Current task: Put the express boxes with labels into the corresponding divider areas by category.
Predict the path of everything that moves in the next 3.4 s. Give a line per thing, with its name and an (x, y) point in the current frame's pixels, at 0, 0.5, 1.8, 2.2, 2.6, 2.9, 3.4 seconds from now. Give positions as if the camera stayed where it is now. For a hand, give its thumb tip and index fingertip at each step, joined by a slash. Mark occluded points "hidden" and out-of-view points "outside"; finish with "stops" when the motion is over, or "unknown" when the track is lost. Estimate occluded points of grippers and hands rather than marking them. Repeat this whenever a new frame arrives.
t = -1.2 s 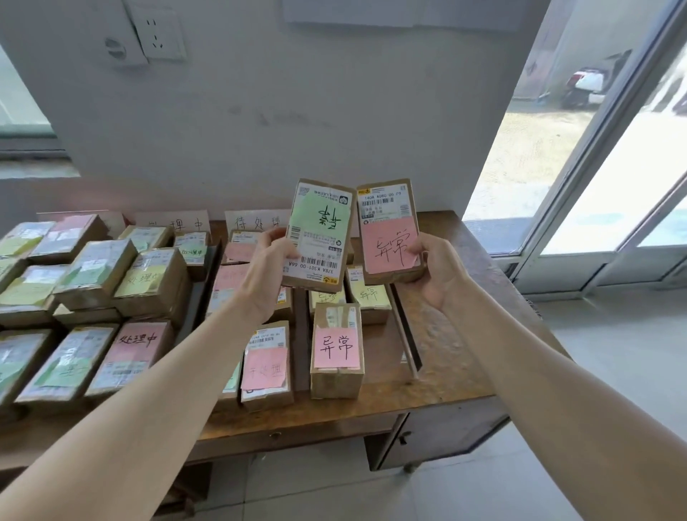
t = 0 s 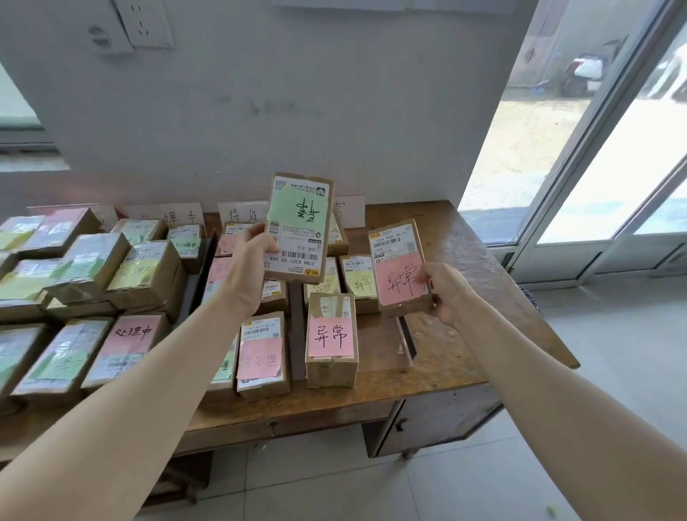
cardboard box with pink note: (399, 269) (384, 334) (378, 341) stops
cardboard box with green note: (299, 227) (296, 256) (369, 195) (374, 198) (354, 226) (356, 233) (356, 233)
left hand: (280, 248)/(276, 226) (278, 273)/(277, 252) (358, 206)/(351, 197) (351, 190)/(340, 170) (341, 195)/(337, 176) (339, 194)/(335, 175) (328, 182)/(326, 162)
right hand: (419, 283)/(410, 272) (399, 341)/(393, 338) (380, 198)/(379, 197) (380, 199)/(382, 201) (361, 223)/(363, 226) (372, 216)/(372, 218) (349, 192)/(346, 185)

